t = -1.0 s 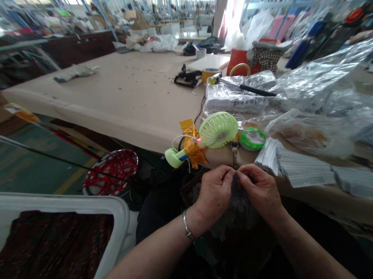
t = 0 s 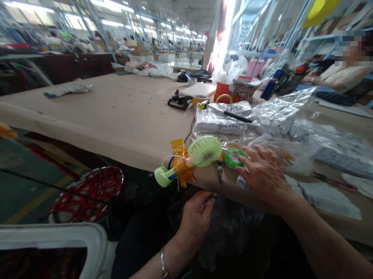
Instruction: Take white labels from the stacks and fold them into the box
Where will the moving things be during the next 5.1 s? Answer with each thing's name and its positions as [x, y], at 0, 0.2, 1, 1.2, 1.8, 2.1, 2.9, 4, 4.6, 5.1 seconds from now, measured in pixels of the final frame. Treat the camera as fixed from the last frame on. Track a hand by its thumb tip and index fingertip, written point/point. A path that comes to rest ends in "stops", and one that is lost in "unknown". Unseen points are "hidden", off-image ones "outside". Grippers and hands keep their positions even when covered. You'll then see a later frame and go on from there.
white label: hidden hidden [256, 184] [254, 184] [260, 205] [255, 223] [258, 233] hidden hidden hidden
white label: hidden hidden hidden hidden hidden hidden [274, 223] [258, 236] [257, 241] hidden
white label: hidden hidden hidden hidden hidden hidden hidden hidden [279, 230] [252, 240]
left hand: [212, 199]/[216, 195] [214, 203]/[218, 203] [248, 217]/[253, 225] [262, 213]/[264, 221] [259, 195]/[269, 209] [268, 213]/[267, 219] [265, 220]/[274, 228] [265, 222]/[268, 230] [266, 222]/[271, 235] [265, 224]/[265, 229]
right hand: [239, 164]/[238, 156] [253, 170]/[252, 167] [262, 196]/[258, 197] [258, 195]/[258, 196] [266, 219]/[263, 220] [280, 222]/[277, 207] [279, 226]/[275, 226] [326, 222]/[326, 206] [289, 241]/[286, 238] [260, 250]/[253, 250]

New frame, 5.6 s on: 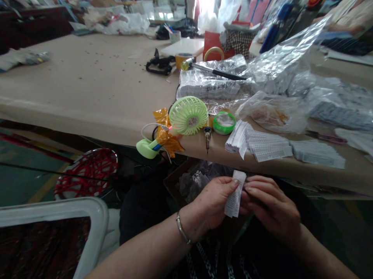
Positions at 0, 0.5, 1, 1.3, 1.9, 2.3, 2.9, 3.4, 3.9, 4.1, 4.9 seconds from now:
white label: [235, 195] [238, 210] [229, 200] [225, 199] [217, 196] [211, 174] [207, 163] [207, 161] [205, 167] [198, 164] hidden
left hand: [245, 180]/[246, 187] [255, 199]/[252, 214] [242, 188]/[242, 199] [240, 188]/[240, 198] [225, 181]/[229, 191] [216, 177]/[220, 183] [204, 158]/[209, 162] [204, 156]/[209, 161] [202, 161]/[207, 166] [198, 166]/[201, 157] [244, 165]/[248, 174]
right hand: [250, 202]/[246, 192] [247, 205]/[239, 194] [235, 192]/[232, 173] [232, 190]/[228, 176] [225, 178]/[225, 181] [214, 171]/[215, 175] [209, 159]/[209, 163] [210, 158]/[209, 161] [214, 174]/[214, 170] [240, 174]/[239, 169] [249, 161]/[247, 158]

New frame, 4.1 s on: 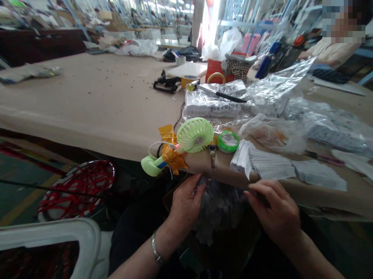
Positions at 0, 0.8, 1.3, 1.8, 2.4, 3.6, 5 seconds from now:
white label: hidden [250, 168] [249, 197] [247, 206] hidden hidden hidden
white label: hidden hidden hidden hidden [252, 210] [247, 216] hidden
left hand: [204, 185]/[206, 176] [252, 187]/[255, 196] [261, 189]/[258, 193] [255, 195]/[255, 201] [262, 196]/[261, 201] [255, 202]/[257, 208] [251, 200]/[250, 205]
right hand: [247, 196]/[247, 191] [255, 182]/[254, 179] [261, 208]/[259, 198] [278, 184]/[273, 178] [255, 218]/[249, 218] [328, 195]/[325, 191] [253, 222]/[249, 212]

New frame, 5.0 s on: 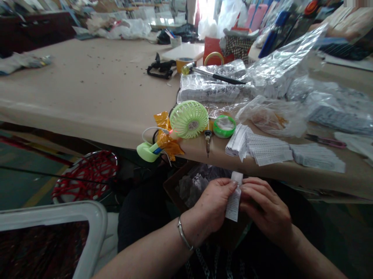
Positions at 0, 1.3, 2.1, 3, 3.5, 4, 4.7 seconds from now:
white label: [234, 198] [231, 226] [223, 229] [219, 228] [211, 205] [206, 171] [208, 166]
left hand: [244, 182]/[243, 186] [247, 216]/[246, 228] [236, 213]/[238, 225] [230, 210]/[234, 223] [218, 196]/[222, 210] [205, 171]/[210, 172] [205, 161]/[209, 167]
right hand: [245, 202]/[241, 192] [241, 219]/[232, 210] [232, 216]/[226, 199] [230, 213]/[225, 195] [214, 193]/[215, 195] [208, 169]/[211, 172] [209, 161]/[210, 164]

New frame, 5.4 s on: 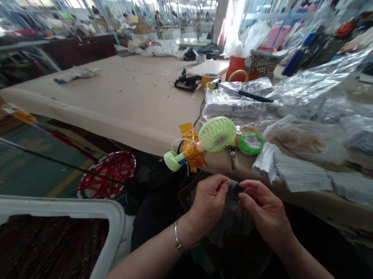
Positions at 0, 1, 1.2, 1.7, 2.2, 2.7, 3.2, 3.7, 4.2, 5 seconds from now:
white label: hidden hidden [273, 166] [267, 200] [261, 216] hidden hidden hidden hidden hidden
white label: hidden hidden hidden hidden [293, 184] [274, 223] [270, 225] [264, 223] [262, 226] hidden
left hand: [228, 183]/[233, 190] [233, 204]/[238, 207] [239, 209]/[245, 212] [272, 190]/[273, 198] [267, 203]/[269, 205] [284, 211]/[284, 212] [288, 216]/[284, 217] [269, 210]/[268, 211] [269, 213]/[269, 215] [267, 204]/[263, 214]
right hand: [241, 198]/[239, 190] [267, 190]/[270, 177] [275, 182]/[269, 179] [272, 218]/[266, 219] [305, 197]/[302, 187] [285, 228]/[279, 227] [277, 229]/[270, 229] [341, 211]/[367, 195] outside/[371, 213] [262, 234]/[253, 233]

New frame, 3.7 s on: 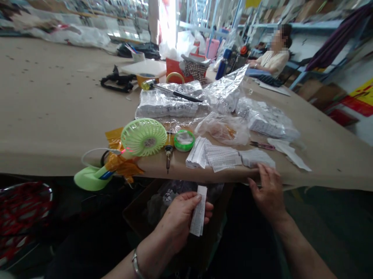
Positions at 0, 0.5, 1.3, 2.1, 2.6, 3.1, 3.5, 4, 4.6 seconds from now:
white label: hidden hidden [190, 213] [190, 229] [190, 244] [183, 243] [183, 258] [181, 267] [171, 233]
left hand: [203, 197]/[203, 198] [203, 200]/[204, 201] [194, 194]/[196, 203] [199, 217]/[204, 222] [202, 232]/[208, 241] [193, 228]/[195, 240] [192, 239]/[198, 249] [193, 243]/[197, 260] [179, 221]/[180, 239]
right hand: [248, 179]/[257, 163] [260, 177]/[258, 175] [196, 222]/[189, 225] [195, 204]/[199, 207] [201, 234]/[191, 225] [192, 227]/[184, 206] [193, 240]/[184, 222] [193, 243]/[188, 218] [173, 216]/[177, 216]

